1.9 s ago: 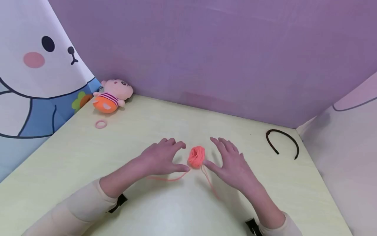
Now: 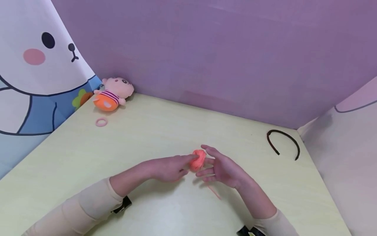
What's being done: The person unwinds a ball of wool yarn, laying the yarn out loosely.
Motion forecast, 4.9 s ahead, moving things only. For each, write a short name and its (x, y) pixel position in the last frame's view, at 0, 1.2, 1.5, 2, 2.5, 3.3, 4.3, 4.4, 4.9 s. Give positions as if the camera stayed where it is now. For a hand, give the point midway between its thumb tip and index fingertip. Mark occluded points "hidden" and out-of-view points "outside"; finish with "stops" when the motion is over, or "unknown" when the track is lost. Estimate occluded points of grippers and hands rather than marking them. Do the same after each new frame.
coral pink ball of yarn: (198, 160) (201, 160) (201, 161) (201, 162) (202, 162) (208, 157) (208, 153) (210, 155) (205, 158)
left hand: (193, 165) (190, 180) (185, 173) (180, 148) (175, 133) (164, 127) (146, 119) (145, 119) (164, 133)
right hand: (202, 149) (203, 148) (202, 149) (201, 150) (201, 149) (209, 146) (211, 146) (212, 146) (207, 148)

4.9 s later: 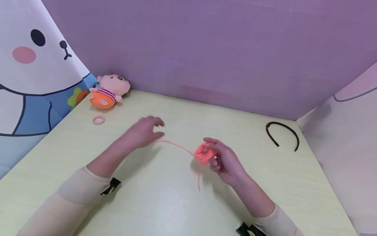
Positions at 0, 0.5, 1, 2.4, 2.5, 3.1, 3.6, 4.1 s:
left hand: (162, 130) (194, 155) (189, 153) (169, 133) (167, 132) (157, 121) (177, 139) (194, 161)

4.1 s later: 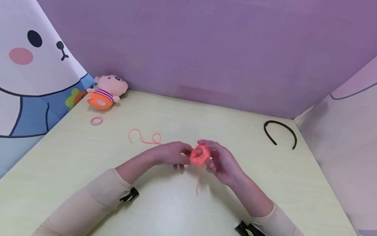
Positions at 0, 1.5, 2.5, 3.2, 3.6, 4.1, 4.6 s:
left hand: (192, 161) (168, 133) (152, 129) (185, 161) (182, 164) (175, 146) (171, 131)

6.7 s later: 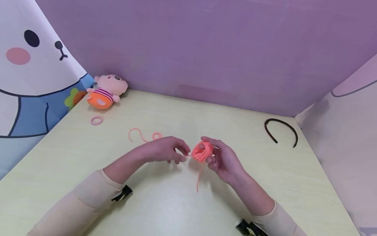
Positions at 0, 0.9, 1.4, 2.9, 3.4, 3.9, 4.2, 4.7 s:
left hand: (186, 157) (170, 140) (167, 124) (185, 144) (188, 153) (183, 141) (182, 144) (181, 146)

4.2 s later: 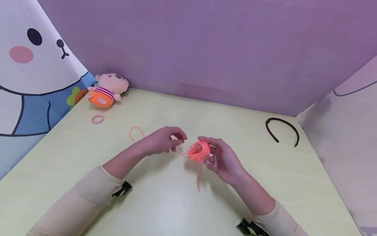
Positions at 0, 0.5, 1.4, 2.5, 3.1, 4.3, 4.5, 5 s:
left hand: (183, 143) (182, 144) (161, 123) (185, 155) (182, 147) (181, 136) (178, 133) (170, 126)

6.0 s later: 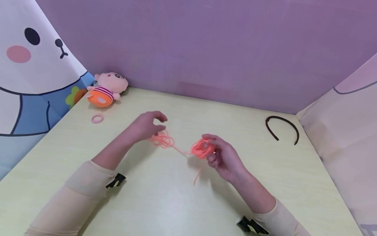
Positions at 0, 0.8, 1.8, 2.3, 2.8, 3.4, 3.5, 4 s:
left hand: (165, 125) (182, 151) (168, 122) (154, 122) (181, 150) (176, 146) (174, 141) (168, 122)

